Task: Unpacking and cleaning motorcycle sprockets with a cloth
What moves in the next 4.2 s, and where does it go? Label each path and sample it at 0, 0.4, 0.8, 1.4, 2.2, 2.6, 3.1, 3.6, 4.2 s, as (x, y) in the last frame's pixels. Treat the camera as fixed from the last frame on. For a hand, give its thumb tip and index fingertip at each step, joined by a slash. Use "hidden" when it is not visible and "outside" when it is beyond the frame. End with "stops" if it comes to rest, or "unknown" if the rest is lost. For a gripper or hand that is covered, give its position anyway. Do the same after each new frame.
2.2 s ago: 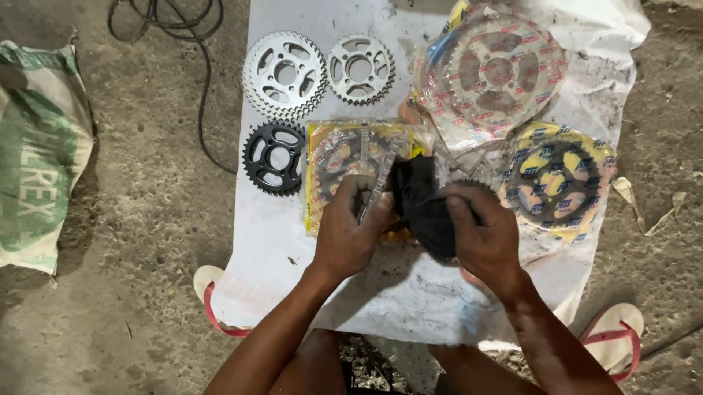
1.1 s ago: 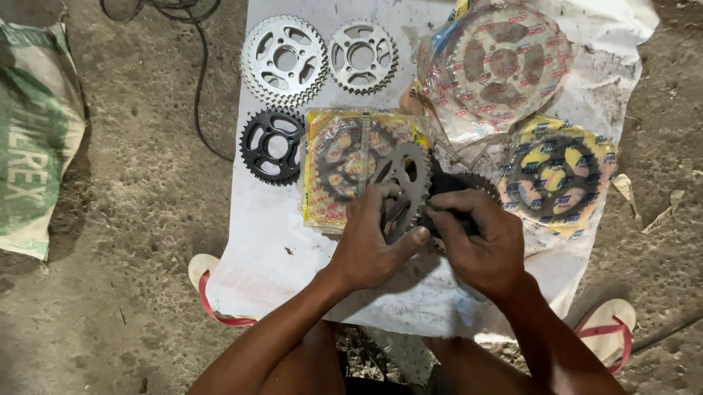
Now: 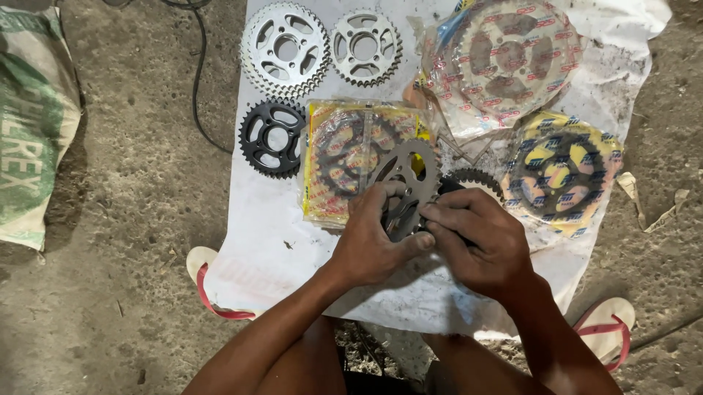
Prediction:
black cloth: (444, 197) (441, 214) (423, 229) (429, 218) (430, 214) (425, 236) (424, 244) (427, 247) (419, 251)
left hand: (438, 243)/(406, 190) (406, 213)/(401, 199) (396, 207)/(393, 198) (407, 209)/(399, 195) (409, 211)/(398, 191) (412, 222)/(399, 197) (409, 212)/(399, 194) (416, 216)/(405, 198) (415, 218)/(406, 195)
right hand: (432, 219)/(428, 215) (420, 222)/(434, 196) (405, 221)/(405, 215) (424, 211)/(423, 202) (417, 219)/(415, 208) (409, 240)/(416, 230) (421, 224)/(409, 227) (426, 226)/(424, 244) (422, 217)/(410, 231)

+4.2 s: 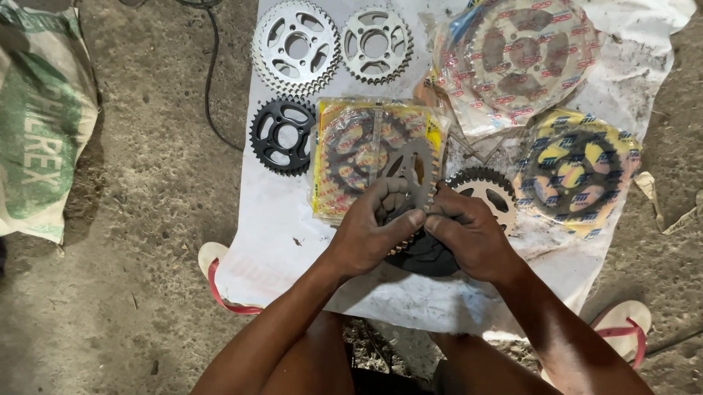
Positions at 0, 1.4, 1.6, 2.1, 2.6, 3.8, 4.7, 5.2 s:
silver metal sprocket: (408, 192) (396, 204) (401, 206) (405, 204) (406, 203) (399, 204) (390, 206) (395, 210)
left hand: (426, 215)/(417, 192) (417, 239)/(394, 167) (413, 242)/(392, 167) (392, 209)/(396, 176) (395, 199)/(397, 177) (414, 222)/(389, 165) (404, 216)/(381, 135) (414, 233)/(399, 150)
right hand: (433, 214)/(421, 228) (411, 236)/(408, 242) (421, 240)/(428, 246) (422, 233)/(431, 244) (425, 234)/(439, 241) (429, 227)/(441, 245) (431, 221)/(417, 236) (425, 241)/(420, 244)

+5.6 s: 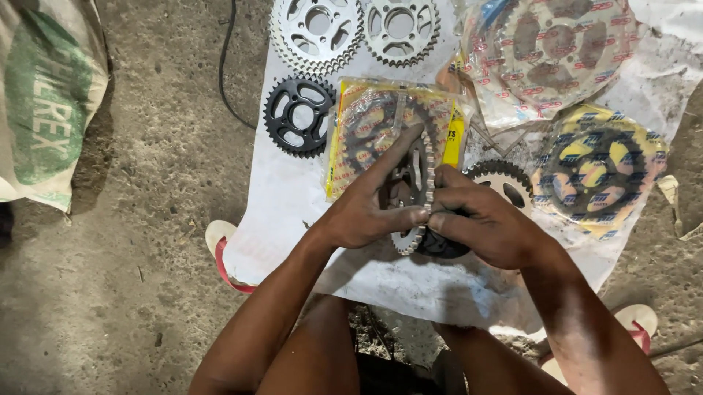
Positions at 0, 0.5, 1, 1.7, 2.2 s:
silver metal sprocket: (412, 191) (422, 170) (416, 150) (406, 156) (406, 157)
black cloth: (443, 239) (444, 228) (440, 221) (436, 204) (433, 209)
left hand: (423, 220)/(419, 128) (435, 205)/(422, 97) (430, 167)/(418, 81) (425, 171)/(415, 85) (418, 171)/(408, 81)
right hand: (434, 224)/(437, 233) (439, 203)/(436, 212) (442, 172)/(432, 168) (439, 172)/(440, 155) (431, 172)/(422, 164)

